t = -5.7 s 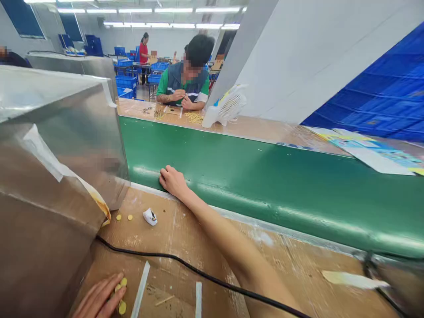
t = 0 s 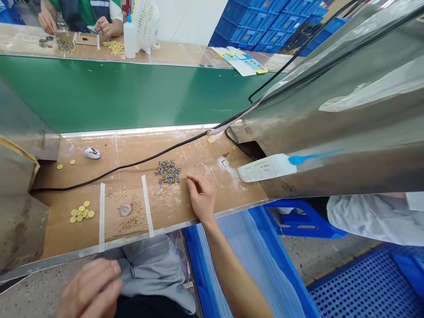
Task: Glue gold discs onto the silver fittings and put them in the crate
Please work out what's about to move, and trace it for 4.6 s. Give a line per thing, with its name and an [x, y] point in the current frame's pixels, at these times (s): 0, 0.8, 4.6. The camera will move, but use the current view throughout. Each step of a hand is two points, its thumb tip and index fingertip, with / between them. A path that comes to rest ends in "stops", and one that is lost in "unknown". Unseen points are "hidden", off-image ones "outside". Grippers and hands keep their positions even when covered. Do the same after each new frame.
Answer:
right hand: [190, 182]/[185, 177] [177, 187]/[174, 183] outside

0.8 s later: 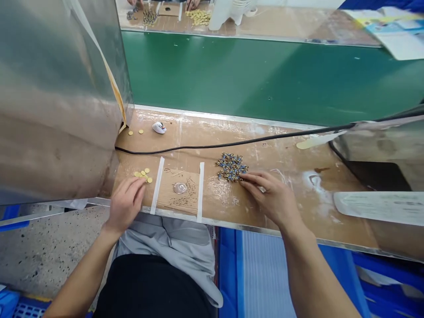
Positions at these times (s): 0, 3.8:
left hand: [142, 188]/[148, 181] [85, 273]/[83, 257]
right hand: [242, 182]/[237, 177] [117, 298]/[122, 263]

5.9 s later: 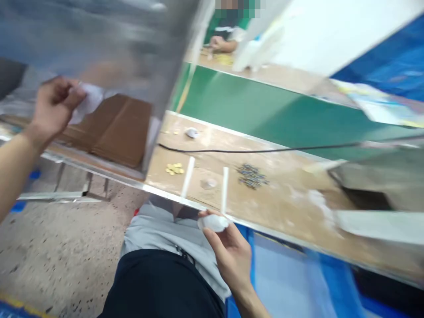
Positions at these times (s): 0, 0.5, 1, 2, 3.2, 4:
small white glue bottle: [213, 223] [250, 191] [241, 182] stops
right hand: [206, 229]/[209, 215] [248, 194]/[248, 181] [248, 186]/[240, 173] [248, 184]/[237, 171] [250, 184]/[238, 170] [246, 182]/[242, 170]

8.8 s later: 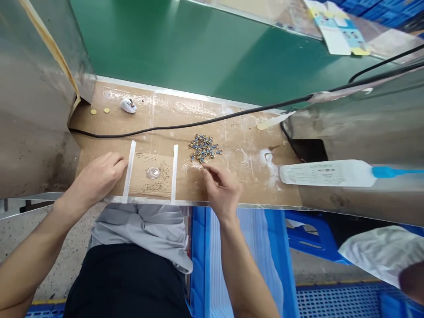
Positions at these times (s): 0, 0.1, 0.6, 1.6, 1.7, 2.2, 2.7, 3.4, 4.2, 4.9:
gold disc: hidden hidden hidden [107, 131] [107, 131] hidden hidden hidden hidden [128, 178]
silver fitting: [202, 164] [191, 176] [170, 174] [168, 177] [169, 177] [169, 177] [163, 173] [156, 174] stops
left hand: [119, 167]/[126, 167] [120, 166]/[126, 166] [120, 164]/[128, 164] [124, 162]/[130, 162] [126, 165]/[130, 164] [113, 126]/[114, 127] [116, 123]/[116, 127] [132, 183]/[133, 181] [131, 184]/[133, 181] [132, 183]/[134, 174]
right hand: [204, 170]/[202, 166] [194, 175]/[193, 171] [172, 174]/[172, 169] [171, 177]/[169, 173] [171, 177]/[170, 173] [172, 177]/[170, 173] [167, 173]/[162, 170] [164, 176]/[155, 173] stops

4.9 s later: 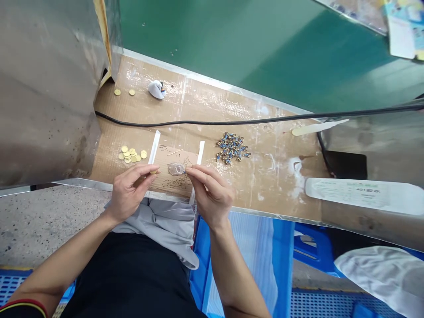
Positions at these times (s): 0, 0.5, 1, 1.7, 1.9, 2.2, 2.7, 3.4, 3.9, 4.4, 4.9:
gold disc: [153, 172] [154, 171] [155, 171] [166, 177] [166, 177] [167, 178] [168, 180] [170, 182] stops
silver fitting: [184, 170] [185, 168] [188, 167] [191, 173] [190, 172] [186, 170] [194, 173] [176, 184] [174, 184] stops
left hand: [156, 177]/[160, 168] [156, 177]/[159, 167] [158, 177]/[160, 166] [168, 182]/[170, 172] [167, 182]/[170, 173] [167, 182]/[171, 175] [168, 184]/[172, 175] [169, 185]/[176, 177] stops
right hand: [192, 175]/[184, 170] [195, 173]/[186, 167] [197, 172]/[191, 166] [196, 176]/[194, 171] [197, 174]/[193, 170] [194, 174]/[187, 169] [197, 177]/[195, 171] [179, 188]/[181, 184] [177, 188]/[178, 184] [175, 189]/[178, 185] [175, 191]/[177, 187]

